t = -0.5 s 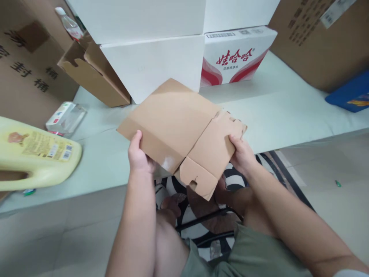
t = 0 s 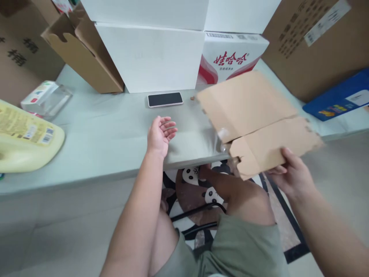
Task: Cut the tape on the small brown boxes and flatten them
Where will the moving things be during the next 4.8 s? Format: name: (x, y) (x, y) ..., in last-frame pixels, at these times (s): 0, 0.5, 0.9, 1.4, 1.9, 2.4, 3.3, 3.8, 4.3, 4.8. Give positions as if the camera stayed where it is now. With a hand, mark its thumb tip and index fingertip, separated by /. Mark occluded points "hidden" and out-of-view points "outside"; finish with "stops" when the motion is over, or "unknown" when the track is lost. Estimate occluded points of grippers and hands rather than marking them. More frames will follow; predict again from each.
small brown cardboard box: (257, 123) (296, 61) hidden hidden hidden hidden hidden hidden hidden hidden
small brown cardboard box: (85, 58) (85, 58) (85, 58) (85, 58) (85, 58) (85, 58) (176, 146) (194, 141) (190, 140) (188, 143)
left hand: (159, 115)/(168, 120) (171, 113)/(175, 120) (177, 114)/(180, 121) (166, 129)/(163, 141) (152, 139)/(137, 147) (145, 133)/(132, 145) (80, 123)/(107, 123) (125, 122)/(138, 127) (134, 122)/(133, 121) (143, 123)/(139, 121)
right hand: (279, 147)/(278, 155) (290, 94)/(293, 96) (241, 127)/(242, 121) (243, 128)/(242, 123) (232, 123)/(235, 123) (110, 83)/(100, 77) (207, 156)/(202, 159) (213, 162)/(205, 144) (213, 164)/(228, 129) (204, 161)/(202, 151)

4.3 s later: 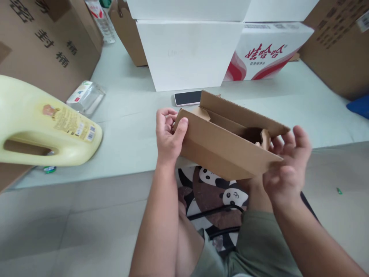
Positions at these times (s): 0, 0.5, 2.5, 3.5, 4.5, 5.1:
small brown cardboard box: (228, 138) (224, 141) (243, 129) (241, 126) stops
left hand: (188, 118)/(178, 117) (191, 119)/(182, 117) (213, 136)/(222, 144) (231, 134)/(242, 128) (234, 137)/(243, 128) (235, 137)/(242, 129)
right hand: (278, 166)/(293, 127) (254, 161)/(246, 150) unknown

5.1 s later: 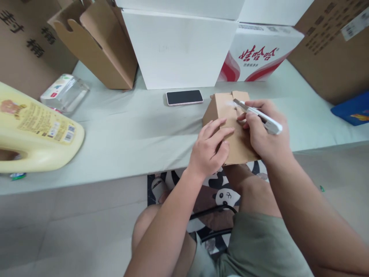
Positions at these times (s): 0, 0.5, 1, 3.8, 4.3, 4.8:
small brown cardboard box: (231, 129) (231, 129) (233, 127) (234, 151) (347, 101) hidden
white utility knife: (259, 116) (262, 121) hidden hidden (256, 138) (256, 138)
left hand: (227, 140)/(235, 132) (228, 141)/(235, 132) (227, 141)/(235, 131) (190, 121)/(192, 125) (184, 117)/(191, 115) (198, 118)/(200, 119)

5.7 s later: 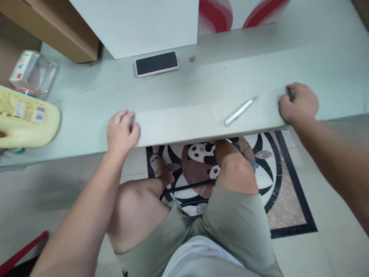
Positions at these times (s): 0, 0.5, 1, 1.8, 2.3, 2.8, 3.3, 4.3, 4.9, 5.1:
small brown cardboard box: (58, 29) (58, 29) (58, 29) (58, 29) (58, 29) (58, 29) outside (106, 83) (146, 93) (169, 98)
left hand: (136, 124)/(135, 113) (137, 128)/(136, 118) (137, 127)/(137, 117) (137, 126)/(133, 116) (136, 126)/(133, 116) (135, 127)/(136, 118) (24, 21)/(10, 15) (141, 101)/(144, 90) (42, 54)/(64, 62) (92, 75)/(94, 74)
right hand: (282, 97)/(285, 88) (280, 97)/(284, 88) (283, 97)/(287, 89) (274, 101)/(280, 88) (275, 98)/(280, 89) (276, 97)/(280, 91) unknown

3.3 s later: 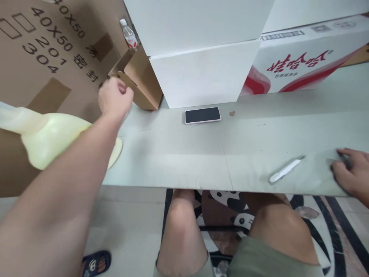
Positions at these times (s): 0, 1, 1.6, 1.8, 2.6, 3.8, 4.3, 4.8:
small brown cardboard box: (140, 79) (184, 142) (210, 150) (228, 157) (233, 163) (234, 167) (199, 128) (239, 151)
left hand: (132, 92)/(128, 90) (217, 166)/(221, 158) (164, 133)/(166, 131) (197, 154)/(188, 145) (206, 180)/(196, 169) (199, 164)/(202, 152) (177, 152)/(179, 149) (217, 172)/(211, 156)

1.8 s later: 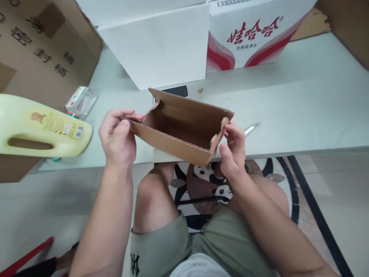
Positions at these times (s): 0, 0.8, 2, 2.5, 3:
small brown cardboard box: (180, 127) (184, 130) (188, 137) (159, 104) (194, 122)
left hand: (130, 118)/(130, 114) (146, 143)/(142, 137) (152, 135)/(155, 124) (134, 128)/(143, 127) (172, 142)/(171, 131)
right hand: (218, 146)/(220, 127) (216, 137)/(210, 123) (222, 141)/(223, 129) (188, 163)/(177, 145) (201, 169)/(194, 155)

